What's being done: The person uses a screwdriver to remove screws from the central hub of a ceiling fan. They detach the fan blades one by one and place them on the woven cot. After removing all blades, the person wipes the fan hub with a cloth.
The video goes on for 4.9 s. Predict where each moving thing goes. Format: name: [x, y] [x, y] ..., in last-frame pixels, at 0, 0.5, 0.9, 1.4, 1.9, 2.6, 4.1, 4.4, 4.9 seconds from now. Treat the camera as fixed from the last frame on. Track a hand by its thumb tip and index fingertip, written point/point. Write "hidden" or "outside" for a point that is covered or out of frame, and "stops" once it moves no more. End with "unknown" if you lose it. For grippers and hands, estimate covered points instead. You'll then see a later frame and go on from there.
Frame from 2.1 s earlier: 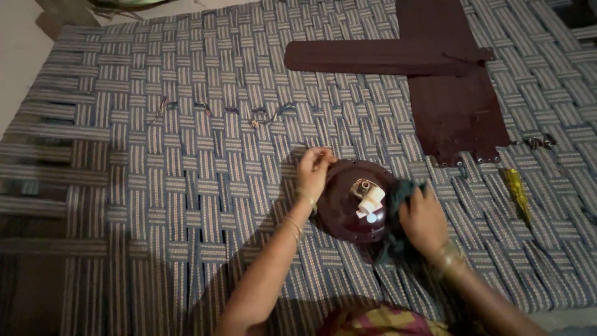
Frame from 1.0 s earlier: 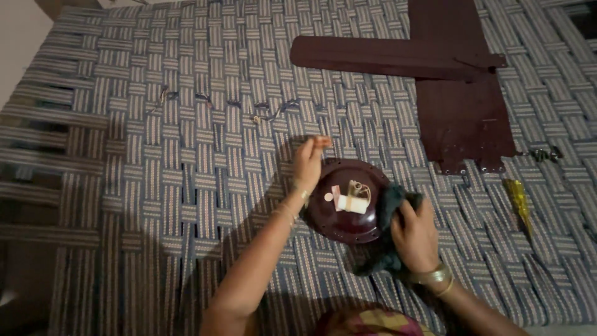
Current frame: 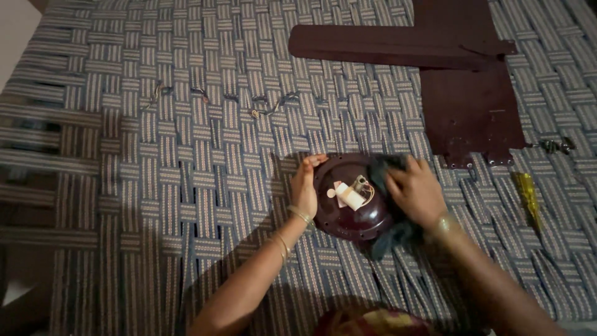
round maroon fan hub: [353, 197] [352, 197] [356, 195] [355, 196] [345, 180] [295, 172] [302, 159] stops
dark green cloth: [395, 205] [392, 207] [393, 206] [401, 217] [385, 216] [326, 164] [322, 175] [326, 186] [328, 183]
left hand: [304, 163]/[323, 158] [306, 162]/[322, 157] [374, 182]/[366, 174] [369, 183]/[366, 180] [308, 145]/[314, 158] [310, 173]/[310, 151] [289, 153]/[299, 136] [299, 160]/[304, 137] [300, 160]/[306, 141]
right hand: [388, 179]/[387, 169] [388, 185]/[385, 175] [388, 183]/[394, 168] [403, 194]/[404, 189] [385, 183]/[380, 179] [328, 149]/[328, 130] [307, 178]/[291, 157] [298, 193]/[269, 187] [283, 195]/[280, 191]

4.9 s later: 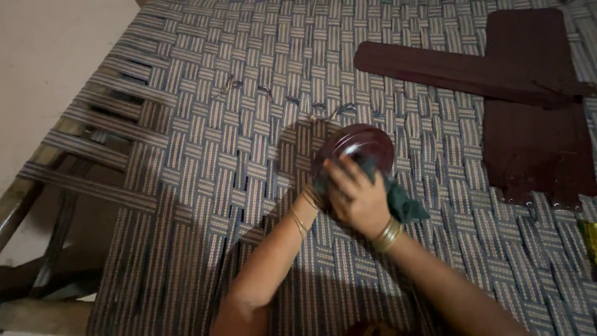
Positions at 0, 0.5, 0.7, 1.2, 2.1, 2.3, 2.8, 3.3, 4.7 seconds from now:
round maroon fan hub: [353, 163] [348, 165] [350, 164] [349, 166] [348, 165] [349, 165] [350, 168] [349, 165] [403, 193]
dark green cloth: [378, 189] [394, 173] [379, 189] [384, 194] [377, 197] [384, 189] [379, 184] [382, 196] [554, 283]
left hand: [349, 164]/[359, 147] [347, 164]/[353, 142] [342, 160]/[354, 145] [349, 164]/[359, 147] [332, 153]/[351, 145] [335, 154]/[350, 146] [350, 170]/[357, 148] [356, 167]/[366, 151] [407, 185]/[403, 176]
right hand: [331, 193]/[329, 189] [364, 162]/[350, 142] [335, 198]/[318, 179] [389, 169]/[396, 163] [340, 201]/[325, 182] [354, 185]/[337, 163] [345, 182]/[340, 146] [379, 183]/[390, 175] [565, 260]/[592, 235]

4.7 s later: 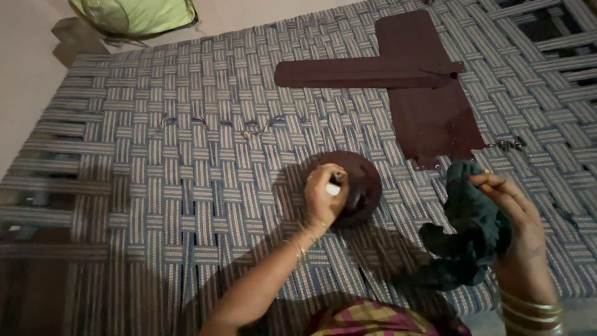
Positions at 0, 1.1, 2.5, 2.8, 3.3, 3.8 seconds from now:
dark green cloth: [465, 233] [385, 226] [380, 231] [379, 223] [373, 189] [376, 183]
left hand: [347, 181]/[341, 174] [309, 181]/[319, 167] [285, 178]/[308, 162] [283, 177]/[307, 161] [291, 174]/[309, 161] [311, 175]/[313, 165]
right hand: [469, 212]/[479, 187] [362, 247]/[363, 216] [332, 233]/[322, 211] [339, 233]/[324, 215] [380, 201]/[374, 177] [384, 184]/[370, 164]

